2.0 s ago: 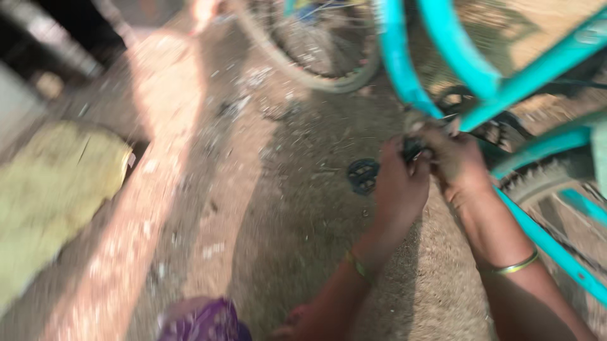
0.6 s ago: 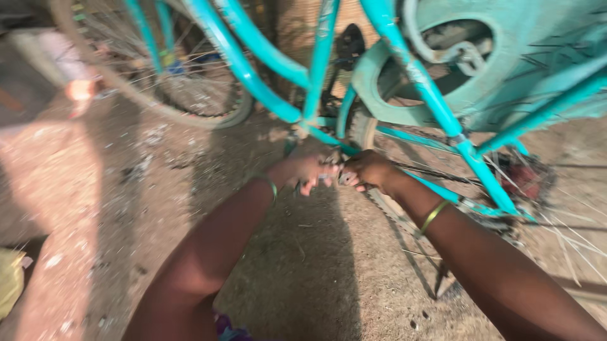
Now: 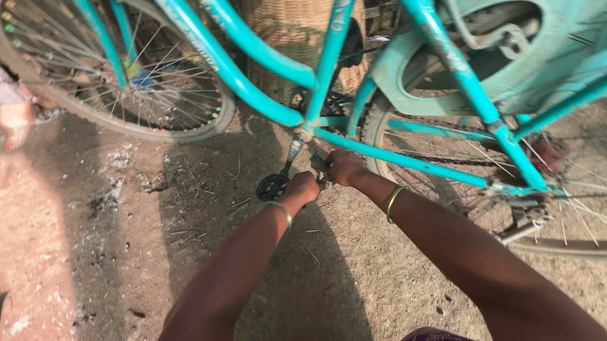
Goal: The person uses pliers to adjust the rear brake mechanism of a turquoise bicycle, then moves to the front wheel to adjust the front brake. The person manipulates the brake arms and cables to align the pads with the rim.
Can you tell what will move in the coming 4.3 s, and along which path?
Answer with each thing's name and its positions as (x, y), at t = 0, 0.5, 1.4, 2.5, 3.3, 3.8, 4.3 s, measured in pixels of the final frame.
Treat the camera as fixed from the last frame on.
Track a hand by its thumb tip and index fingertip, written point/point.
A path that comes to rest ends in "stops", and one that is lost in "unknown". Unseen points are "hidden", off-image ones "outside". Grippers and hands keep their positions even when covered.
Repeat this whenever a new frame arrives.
black-handled metal pliers: (320, 167) (310, 158) (309, 155) (294, 137) (226, 92) (184, 87) (116, 103)
left hand: (324, 185)/(312, 185) (316, 173)/(304, 172) (300, 159)/(303, 164) (291, 140)/(288, 149) (241, 87)/(249, 96) (196, 69)/(192, 82) (114, 87)/(118, 94)
right hand: (327, 174)/(327, 163) (315, 161)/(316, 152) (316, 160)/(310, 146) (308, 128)/(305, 136) (256, 140)/(256, 116) (239, 124)/(236, 104) (182, 133)/(170, 111)

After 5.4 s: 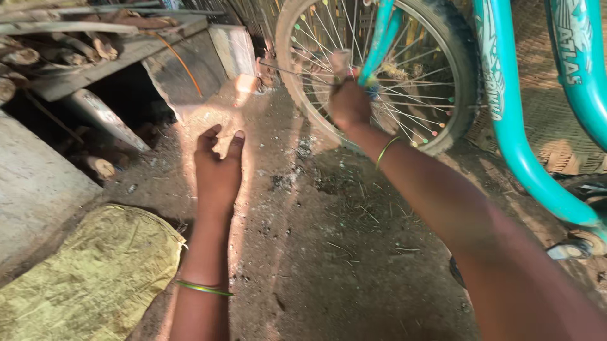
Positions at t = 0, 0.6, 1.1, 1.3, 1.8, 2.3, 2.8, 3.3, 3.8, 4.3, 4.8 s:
black-handled metal pliers: (341, 70) (355, 101) (357, 110) (351, 114) (368, 115) (389, 103) outside outside outside outside outside
left hand: (240, 134)/(220, 126) (300, 154)/(287, 142) (333, 133)/(319, 117) (327, 110)/(308, 86) (329, 46)/(316, 28) outside outside outside outside outside outside
right hand: (334, 84)/(341, 91) (357, 89)/(368, 92) (362, 117)/(362, 111) (357, 120)/(360, 113) (372, 130)/(379, 131) (382, 110)/(391, 106) outside/(401, 1) outside outside outside/(402, 22) outside/(359, 4)

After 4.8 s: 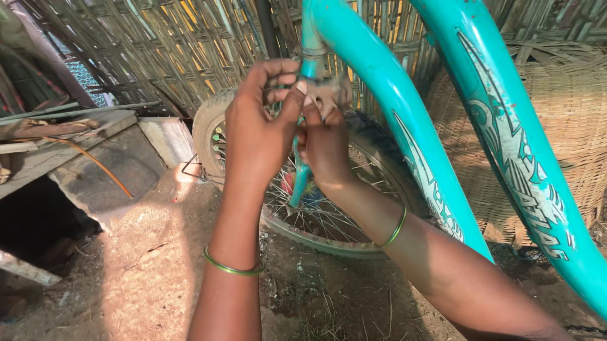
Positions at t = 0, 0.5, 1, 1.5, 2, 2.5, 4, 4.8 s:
black-handled metal pliers: (318, 102) (338, 107) (346, 96) (347, 96) (343, 82) (346, 85) (353, 102) (351, 99)
left hand: (298, 92)/(292, 70) (304, 99)/(302, 84) (341, 148)/(328, 112) (343, 130)/(328, 105) (323, 83)/(326, 80) (328, 80)/(326, 72) (357, 122)/(362, 95) (358, 133)/(358, 92)
right hand: (307, 97)/(300, 110) (350, 91)/(333, 106) (355, 79)/(344, 96) (365, 73)/(345, 92) (363, 65)/(324, 91) (380, 81)/(367, 88) (375, 77)/(362, 90) (362, 82)/(369, 67)

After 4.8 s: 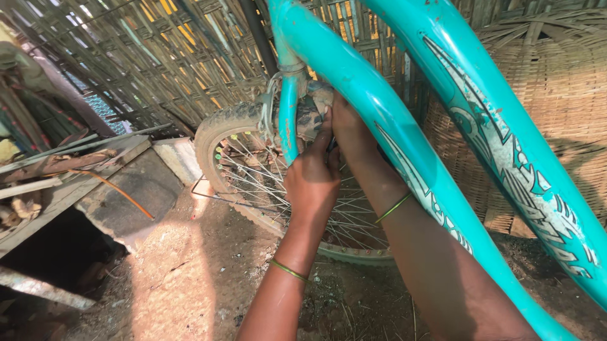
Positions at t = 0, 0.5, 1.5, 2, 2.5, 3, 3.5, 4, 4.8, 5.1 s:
black-handled metal pliers: (327, 118) (322, 128) (327, 127) (326, 128) (327, 130) (311, 125) (291, 129) (225, 122) (215, 143) (240, 160)
left hand: (336, 152)/(328, 113) (319, 147)/(320, 126) (327, 150)/(318, 118) (333, 149)/(322, 116) (335, 153)/(324, 120) (305, 153)/(304, 123) (266, 143)/(263, 127) (217, 138)/(204, 131) (203, 145)/(223, 142) (231, 159)/(254, 167)
right hand: (339, 99)/(342, 84) (346, 92)/(341, 103) (342, 77)/(345, 78) (336, 75)/(340, 71) (333, 81)/(340, 74) (330, 83)/(342, 86) (315, 108)/(311, 108) (250, 94)/(254, 81) (244, 105)/(238, 80) (268, 84)/(262, 78)

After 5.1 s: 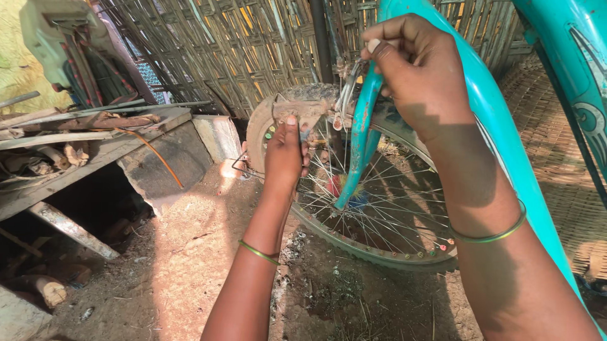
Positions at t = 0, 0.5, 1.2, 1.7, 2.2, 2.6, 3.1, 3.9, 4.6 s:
black-handled metal pliers: (298, 121) (308, 134) (313, 115) (316, 123) (313, 130) (303, 134) (313, 124) (262, 120) (318, 131)
left hand: (292, 117)/(308, 131) (301, 126)/(315, 140) (315, 128)/(299, 105) (293, 129)/(304, 104) (302, 124)/(310, 132) (295, 123)/(304, 127) (318, 126)/(303, 123) (270, 122)/(266, 114) (328, 132)/(324, 132)
right hand: (374, 43)/(367, 37) (369, 47)/(359, 47) (362, 84)/(352, 45) (368, 86)/(352, 52) (369, 95)/(349, 53) (368, 92)/(352, 51) (361, 87)/(351, 66) (374, 90)/(355, 52) (369, 90)/(349, 56)

